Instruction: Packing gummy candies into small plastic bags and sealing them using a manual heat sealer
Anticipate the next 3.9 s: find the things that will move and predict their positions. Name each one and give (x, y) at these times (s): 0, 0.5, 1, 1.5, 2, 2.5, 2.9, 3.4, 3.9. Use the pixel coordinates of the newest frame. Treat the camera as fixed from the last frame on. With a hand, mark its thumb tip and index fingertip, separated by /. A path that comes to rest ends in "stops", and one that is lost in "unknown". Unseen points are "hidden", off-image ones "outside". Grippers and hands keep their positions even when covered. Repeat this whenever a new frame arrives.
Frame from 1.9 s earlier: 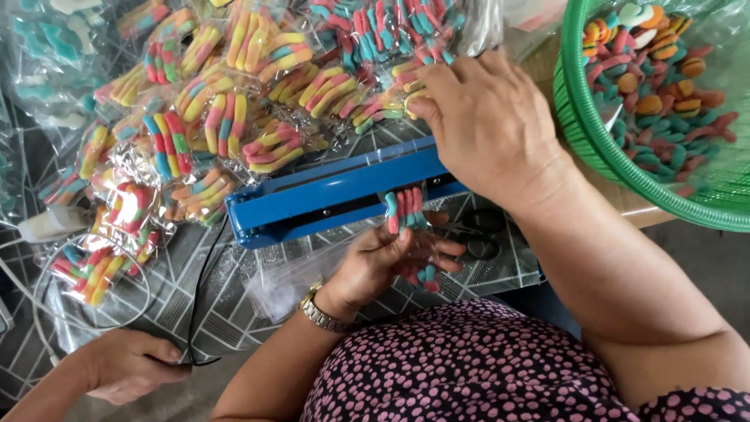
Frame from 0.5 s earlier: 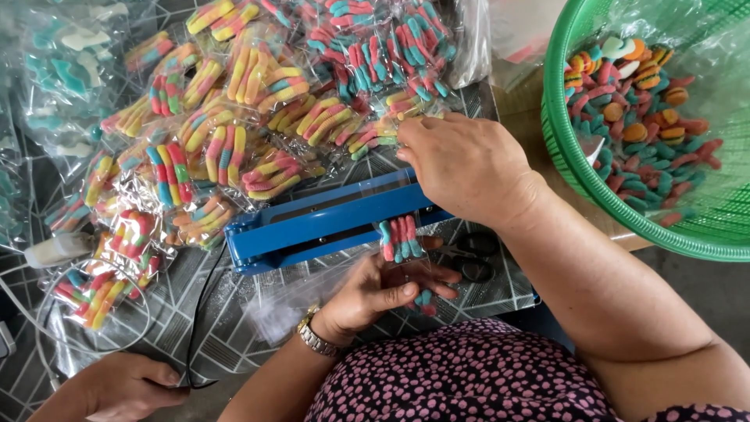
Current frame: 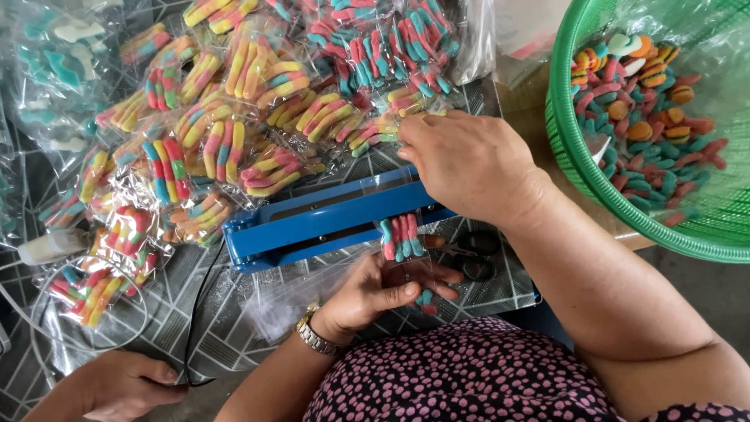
clear bag of pink and blue gummy worms: (408, 256) (408, 256) (408, 254) (408, 258) (407, 260) (407, 258) (400, 253) (400, 229) (405, 258)
left hand: (418, 291)/(441, 239) (418, 289)/(441, 238) (419, 290)/(442, 239) (420, 293)/(443, 239) (405, 262)/(440, 246) (403, 262)/(440, 245) (406, 253)/(426, 265) (414, 274)/(423, 279) (409, 263)/(441, 246)
right hand: (405, 144)/(429, 156) (407, 146)/(428, 154) (408, 149)/(426, 153) (406, 148)/(429, 154) (425, 128)/(454, 153) (427, 259)/(432, 215) (432, 239)/(401, 204) (393, 238)/(372, 224) (435, 187)/(439, 174)

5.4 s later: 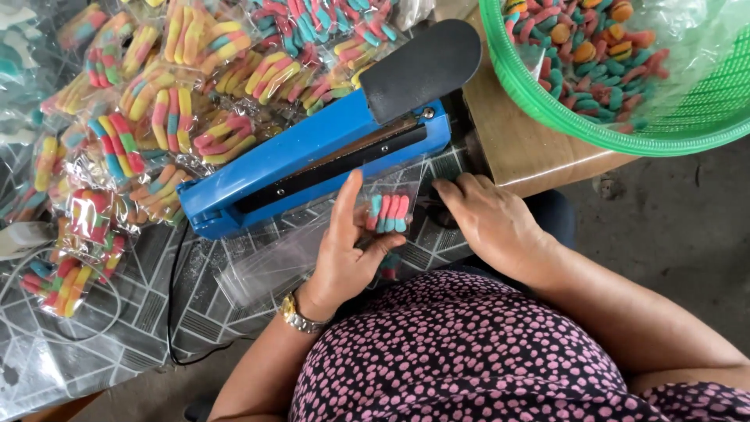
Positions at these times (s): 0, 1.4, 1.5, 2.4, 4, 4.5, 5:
clear bag of pink and blue gummy worms: (387, 225) (405, 232) (405, 231) (403, 237) (210, 237) hidden hidden
black-handled scissors: (438, 211) (471, 255) (471, 255) (468, 264) (417, 217) stops
left hand: (401, 239)/(351, 173) (402, 263)/(424, 174) (403, 262)/(423, 173) (410, 272)/(425, 182) (257, 289)/(219, 222) unknown
right hand: (458, 208)/(442, 191) (477, 293)/(453, 258) (478, 290)/(455, 260) (470, 296)/(443, 268) (442, 222)/(429, 216) (472, 317)/(428, 278) (451, 118)/(425, 99)

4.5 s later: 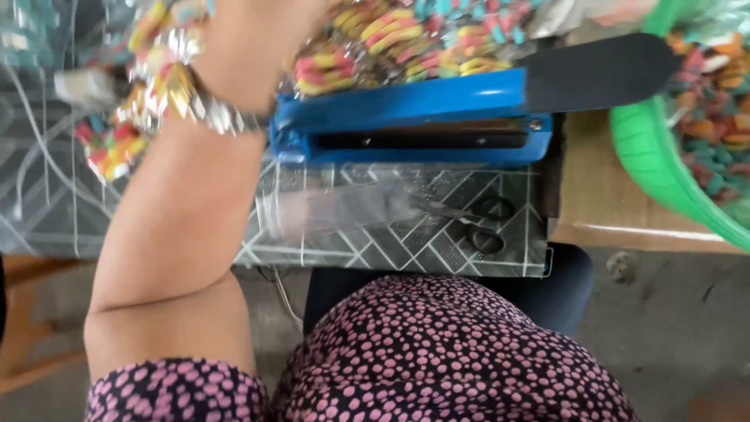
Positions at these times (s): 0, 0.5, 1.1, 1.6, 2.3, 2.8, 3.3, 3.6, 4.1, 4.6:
narrow clear plastic bag: hidden hidden hidden (380, 203) (386, 208) (482, 217) (501, 219) (470, 226) stops
right hand: (538, 330)/(510, 277) (553, 140)/(534, 112) (608, 191)/(594, 165) unknown

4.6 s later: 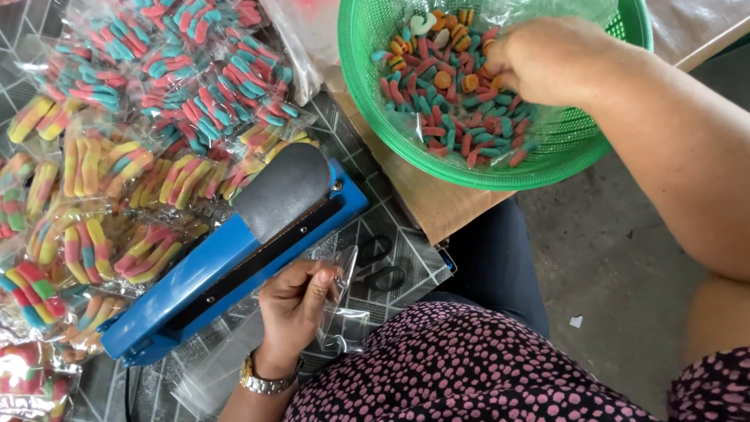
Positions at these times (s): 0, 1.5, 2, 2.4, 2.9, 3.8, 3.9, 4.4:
small bunch of pink and blue gummy worms: hidden hidden (454, 86) (441, 93) (445, 79) (454, 77) (457, 70) (460, 96)
left hand: (330, 274)/(339, 275) (342, 278)/(348, 276) (344, 279)/(348, 279) (344, 277)/(348, 279) (347, 278)/(350, 279) (346, 278)/(346, 276) (345, 277)/(345, 276) (340, 271)/(348, 269)
right hand: (510, 93)/(497, 82) (468, 93)/(422, 88) (451, 96)/(444, 85) (432, 99)/(433, 88) (442, 80)/(437, 74) (452, 79)/(442, 76) (448, 78)/(442, 70) (455, 126)/(460, 117)

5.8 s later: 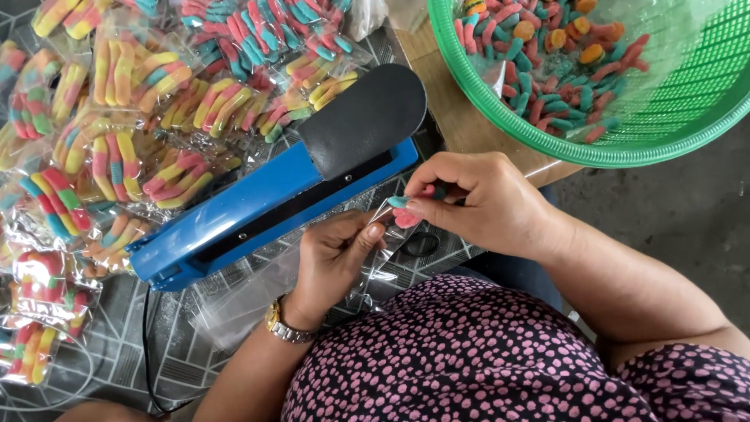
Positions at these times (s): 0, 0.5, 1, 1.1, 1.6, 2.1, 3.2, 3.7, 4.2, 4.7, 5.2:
narrow clear plastic bag: (375, 258) (374, 259) (373, 255) (374, 256) (400, 279) (417, 269) (420, 241) (416, 244) (416, 237) (427, 224) (444, 205)
small bunch of pink and blue gummy worms: (408, 209) (409, 209) (391, 214) (392, 215) (428, 234) (437, 237) (420, 226) (415, 229) (418, 232) (423, 225) (431, 214)
left hand: (383, 224)/(391, 220) (383, 224)/(392, 214) (389, 226)/(388, 213) (390, 226)/(392, 214) (432, 251)/(417, 196) (436, 233)/(414, 168) (440, 237)/(404, 162) (441, 236)/(401, 160) (427, 246)/(429, 223) (414, 234)/(406, 194) (406, 225)/(405, 197)
right hand: (409, 206)/(408, 194) (410, 200)/(402, 201) (392, 203)/(380, 200) (403, 202)/(378, 198) (431, 213)/(421, 210) (446, 222)/(423, 206) (424, 233)/(421, 210) (423, 228)/(425, 217) (439, 229)/(445, 234) (466, 226)/(525, 261) (531, 213)/(510, 185)

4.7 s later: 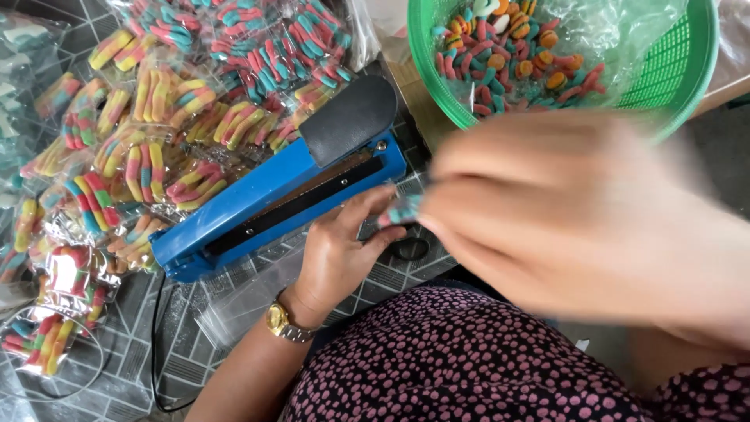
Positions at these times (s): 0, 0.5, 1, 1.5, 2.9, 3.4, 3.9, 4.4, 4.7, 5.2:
narrow clear plastic bag: (404, 211) (419, 197) (432, 202) (335, 210) (259, 208) stops
small bunch of pink and blue gummy worms: (401, 212) (409, 204) (421, 206) (340, 225) (277, 238) stops
left hand: (401, 232)/(391, 193) (393, 224)/(392, 198) (415, 229)/(418, 191) (357, 240)/(353, 235) (271, 241)/(297, 246) (279, 244)/(301, 246) (286, 243)/(312, 244) stops
right hand: (425, 196)/(471, 223) (477, 186)/(460, 165) (451, 212)/(447, 196) (384, 197)/(386, 176) unknown

